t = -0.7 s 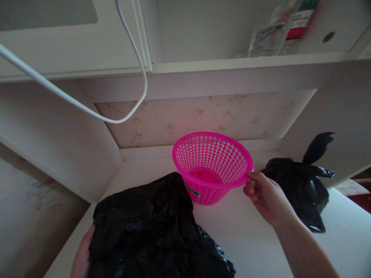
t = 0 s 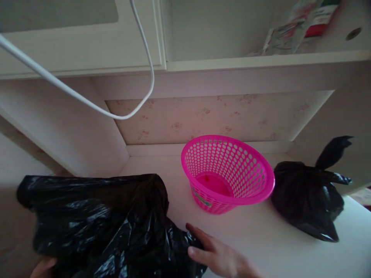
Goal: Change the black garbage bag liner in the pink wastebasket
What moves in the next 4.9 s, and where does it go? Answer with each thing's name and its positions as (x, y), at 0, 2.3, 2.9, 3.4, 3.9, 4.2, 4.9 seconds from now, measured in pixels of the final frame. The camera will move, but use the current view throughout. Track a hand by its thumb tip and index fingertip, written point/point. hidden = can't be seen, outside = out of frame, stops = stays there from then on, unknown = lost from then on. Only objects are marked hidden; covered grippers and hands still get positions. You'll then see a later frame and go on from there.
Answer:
empty black garbage bag: (110, 228) (223, 136) (239, 138) (228, 161) (233, 161) (235, 163) (225, 169)
right hand: (190, 245)/(188, 222) (231, 160)/(222, 150) (338, 106)/(289, 115) (266, 162)/(260, 153) (323, 136)/(323, 142) (275, 168)/(263, 149) (262, 200)/(256, 201)

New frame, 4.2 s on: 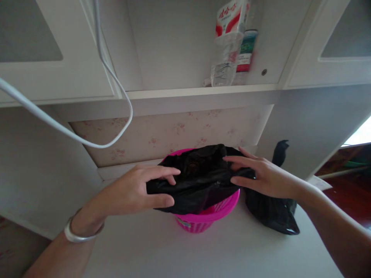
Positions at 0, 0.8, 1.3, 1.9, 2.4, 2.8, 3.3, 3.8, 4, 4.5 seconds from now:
pink wastebasket: (200, 215) (200, 215) (200, 215) (200, 215) (188, 193) (186, 195) (176, 234) (176, 235) (180, 234) (169, 251)
empty black garbage bag: (200, 179) (199, 183) (197, 184) (194, 184) (191, 191) (189, 193) (185, 233) (185, 233) (186, 232) (174, 247)
left hand: (170, 196)/(179, 173) (164, 213)/(165, 217) (163, 170)/(160, 168) (161, 170)/(162, 173) (160, 185)/(158, 182) (159, 156)/(156, 154) (176, 176)/(178, 167) (161, 180)/(166, 177) (154, 186)/(157, 182) (167, 177)/(168, 169)
right hand: (234, 179)/(224, 162) (232, 210)/(228, 212) (246, 170)/(246, 169) (215, 156)/(206, 159) unknown

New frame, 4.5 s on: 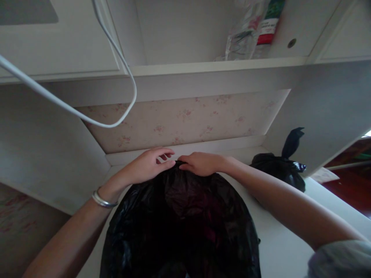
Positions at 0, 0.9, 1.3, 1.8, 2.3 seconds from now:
pink wastebasket: (182, 228) (182, 222) (181, 225) (171, 227) (181, 223)
empty black garbage bag: (181, 225) (181, 219) (180, 222) (171, 224) (181, 220)
left hand: (174, 162)/(175, 155) (152, 169)/(153, 171) (149, 165)/(148, 168) (160, 162)/(161, 166) (150, 167)/(150, 171)
right hand: (181, 167)/(180, 167) (207, 170)/(208, 170) (194, 166)/(193, 164) (183, 165)/(181, 162) (211, 170)/(209, 161)

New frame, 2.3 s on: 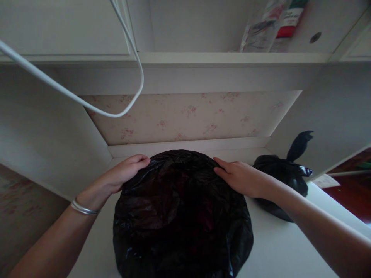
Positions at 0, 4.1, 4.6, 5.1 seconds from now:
pink wastebasket: (183, 218) (195, 218) stops
empty black garbage bag: (183, 215) (197, 206) (196, 200) (185, 195)
right hand: (215, 167)/(213, 159) (265, 206)/(266, 187) (279, 213)/(263, 188) (237, 158)/(230, 153)

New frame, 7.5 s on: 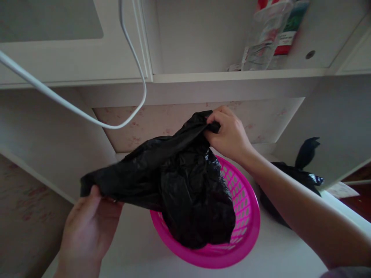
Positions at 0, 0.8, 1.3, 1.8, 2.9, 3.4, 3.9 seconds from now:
pink wastebasket: (210, 224) (210, 224) (210, 224) (202, 207) (198, 210) (194, 212) (197, 213)
empty black garbage bag: (177, 178) (170, 166) (139, 197) (122, 214) (102, 214) stops
filled black garbage bag: (289, 192) (289, 192) (289, 192) (289, 192) (289, 192) (289, 192) (286, 182)
left hand: (99, 182)/(107, 176) (107, 174)/(115, 166) unknown
right hand: (207, 130)/(205, 129) (216, 97)/(216, 98) (222, 128)/(223, 127) (241, 173)/(241, 172) (239, 216)/(234, 215) (299, 173)/(330, 169) (289, 183)/(289, 180)

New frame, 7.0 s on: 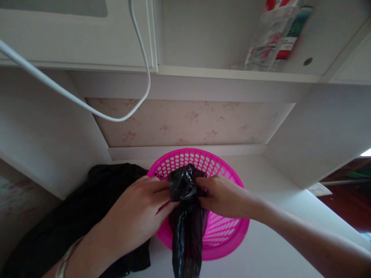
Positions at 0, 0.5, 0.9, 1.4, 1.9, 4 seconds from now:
filled black garbage bag: (188, 210) (188, 214) (192, 202) (194, 203) (197, 203) (194, 217)
left hand: (176, 200)/(181, 203) (185, 191)/(184, 191) (165, 178)/(170, 183) (169, 174)/(171, 180) (180, 196)/(183, 171) (120, 260)/(126, 249)
right hand: (202, 200)/(203, 199) (201, 198)/(204, 200) (215, 189)/(213, 183) (213, 176)/(211, 179) (217, 183)/(206, 170) (249, 246)/(243, 249)

